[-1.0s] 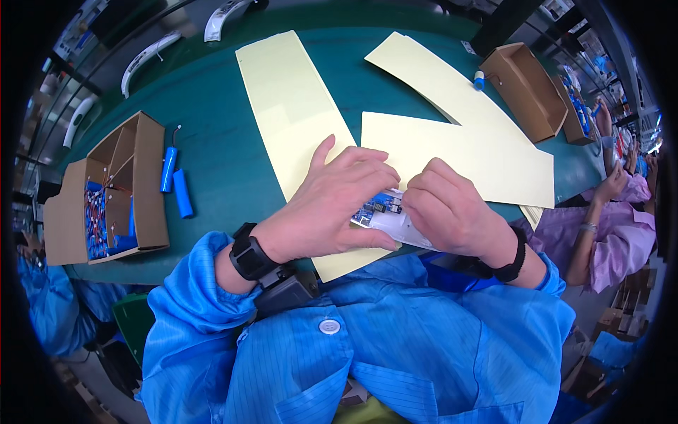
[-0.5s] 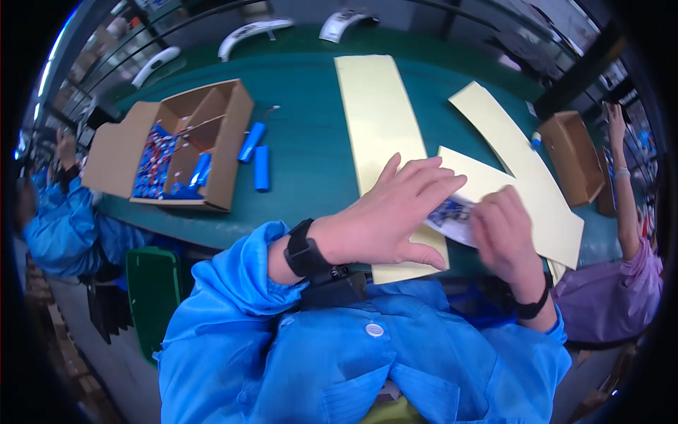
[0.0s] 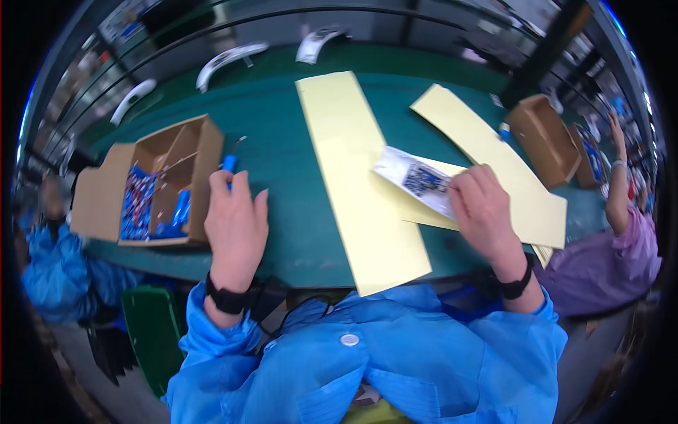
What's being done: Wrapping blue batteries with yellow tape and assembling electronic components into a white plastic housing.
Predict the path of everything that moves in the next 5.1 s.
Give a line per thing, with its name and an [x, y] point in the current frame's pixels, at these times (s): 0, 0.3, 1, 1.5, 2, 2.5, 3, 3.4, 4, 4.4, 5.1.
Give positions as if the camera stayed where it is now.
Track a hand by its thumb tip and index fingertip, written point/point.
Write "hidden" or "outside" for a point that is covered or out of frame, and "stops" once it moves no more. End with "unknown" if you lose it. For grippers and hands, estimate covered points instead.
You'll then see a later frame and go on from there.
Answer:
white plastic housing with circuit board: [422, 182] [434, 179] [443, 31] [496, 73] stops
white plastic housing with circuit board: [318, 40] [318, 40] [318, 40] [350, 24] [366, 202] [378, 215] [395, 218] [393, 214] [392, 216] [390, 219] [381, 222]
left hand: [265, 195]/[251, 177] [337, 204]/[334, 173] [359, 169]/[354, 146] [337, 171]/[330, 144] [359, 226]/[367, 164] [367, 239]/[370, 184] [382, 226]/[374, 222] [384, 231]/[379, 226] [382, 223]/[376, 228] [384, 233]/[372, 191] [391, 255]/[377, 202]
right hand: [455, 191]/[456, 187] [459, 209]/[462, 182] [435, 56]/[439, 35] [383, 44]/[376, 36] [393, 234]/[384, 203] [400, 244]/[388, 237] [410, 211]/[408, 205] [404, 223]/[402, 215] [400, 226]/[402, 213] [406, 209]/[411, 204] [395, 218]/[397, 210]

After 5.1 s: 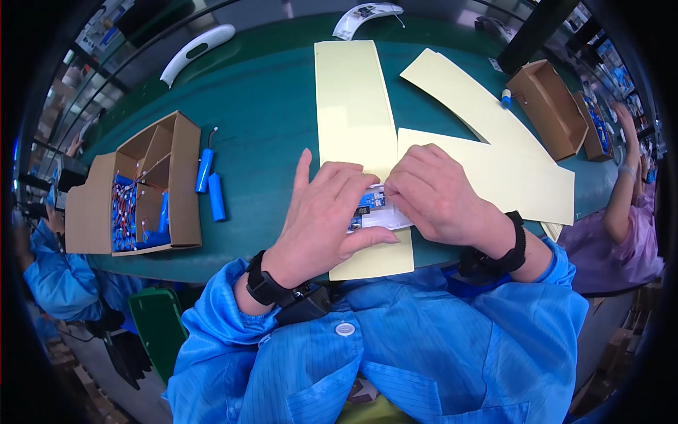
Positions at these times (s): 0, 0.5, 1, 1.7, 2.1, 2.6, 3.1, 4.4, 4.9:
white plastic housing with circuit board: [377, 208] [373, 211] [370, 213] [477, 22] [492, 30] [492, 30] [492, 30] hidden hidden
white plastic housing with circuit board: [366, 14] [366, 14] [366, 14] [366, 14] outside [378, 40] [370, 198] [367, 221] [367, 231]
left hand: [392, 240]/[372, 182] [393, 247]/[375, 183] [392, 242]/[378, 186] [366, 112]/[333, 99] [363, 116]/[328, 106] [322, 146]/[290, 71] [344, 225]/[343, 173] [366, 197]/[359, 194] [384, 265]/[370, 213]
right hand: [394, 199]/[396, 190] [396, 199]/[397, 190] [393, 214]/[387, 192] [472, 29]/[485, 31] [456, 25]/[449, 16] [415, 75]/[412, 66] [431, 236]/[404, 232] [381, 201]/[386, 196] [396, 224]/[399, 220]

